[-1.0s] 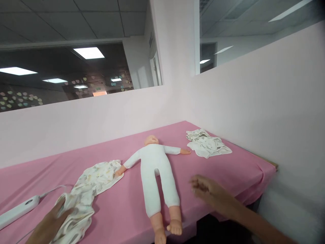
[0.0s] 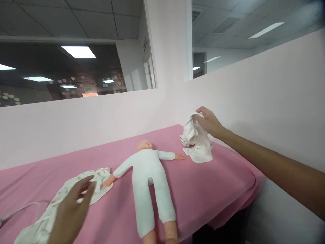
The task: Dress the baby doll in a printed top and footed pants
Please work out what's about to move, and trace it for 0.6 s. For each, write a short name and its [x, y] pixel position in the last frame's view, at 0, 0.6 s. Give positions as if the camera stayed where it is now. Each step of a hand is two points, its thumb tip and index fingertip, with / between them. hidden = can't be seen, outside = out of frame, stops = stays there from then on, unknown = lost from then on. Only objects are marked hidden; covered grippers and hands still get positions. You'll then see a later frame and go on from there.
white top with small green print: [197, 139] [176, 162]
left hand: [94, 185]/[93, 179] [149, 151]/[150, 161]
right hand: [195, 117]/[196, 117] [202, 75]/[206, 77]

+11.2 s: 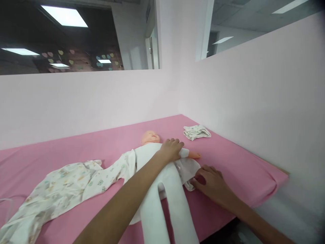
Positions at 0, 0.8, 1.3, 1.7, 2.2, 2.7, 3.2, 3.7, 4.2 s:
white top with small green print: [162, 175] [179, 165] [180, 169] [181, 169] [183, 168] [184, 165] [177, 161] [177, 162] [178, 164]
left hand: [180, 157]/[184, 150] [184, 149]/[181, 143] [186, 147]/[183, 141] [192, 149]/[187, 146] [189, 155]/[183, 150] [186, 154]/[180, 152] [171, 148]/[170, 149] [140, 179]/[140, 183] [140, 171]/[141, 163]
right hand: [193, 178]/[198, 182] [216, 141]/[216, 143] [183, 148]/[186, 144] [188, 143]/[190, 146] [195, 145]/[193, 141] [190, 147]/[188, 142] [183, 159]/[182, 148] [182, 170]/[186, 164] [190, 158]/[195, 162]

